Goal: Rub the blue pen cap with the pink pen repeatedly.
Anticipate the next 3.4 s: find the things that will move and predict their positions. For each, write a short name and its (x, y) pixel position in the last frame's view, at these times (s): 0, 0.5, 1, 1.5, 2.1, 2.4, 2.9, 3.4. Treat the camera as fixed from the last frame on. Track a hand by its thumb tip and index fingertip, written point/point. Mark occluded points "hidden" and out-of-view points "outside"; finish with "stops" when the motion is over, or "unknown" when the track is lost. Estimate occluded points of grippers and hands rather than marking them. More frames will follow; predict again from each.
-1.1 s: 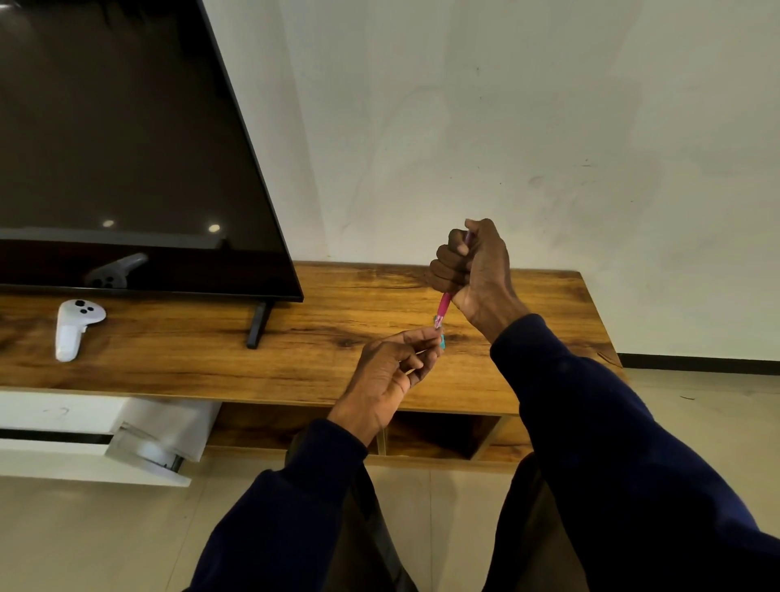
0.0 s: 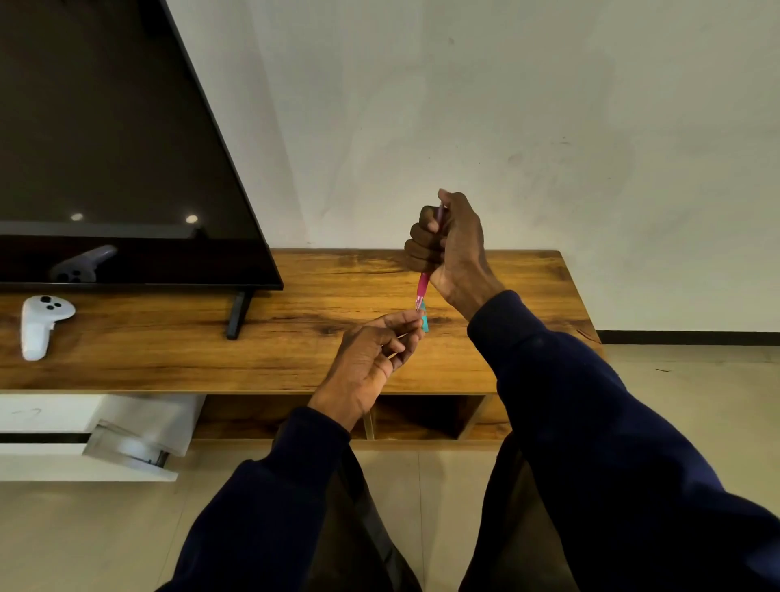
pink pen: (430, 255) (429, 254) (429, 259) (411, 271) (401, 297) (389, 314) (389, 322) (391, 322)
left hand: (403, 355)/(419, 318) (404, 354)/(420, 318) (404, 356)/(421, 321) (402, 328)/(407, 314) (407, 311)/(401, 306) (397, 323)/(388, 320) (396, 334)/(386, 327) (398, 336)/(389, 335)
right hand: (437, 202)/(439, 233) (434, 201)/(438, 234) (431, 207)/(438, 236) (417, 231)/(389, 245) (400, 264)/(390, 271) (425, 292)/(422, 285) (427, 309)/(421, 299) (430, 314)/(424, 301)

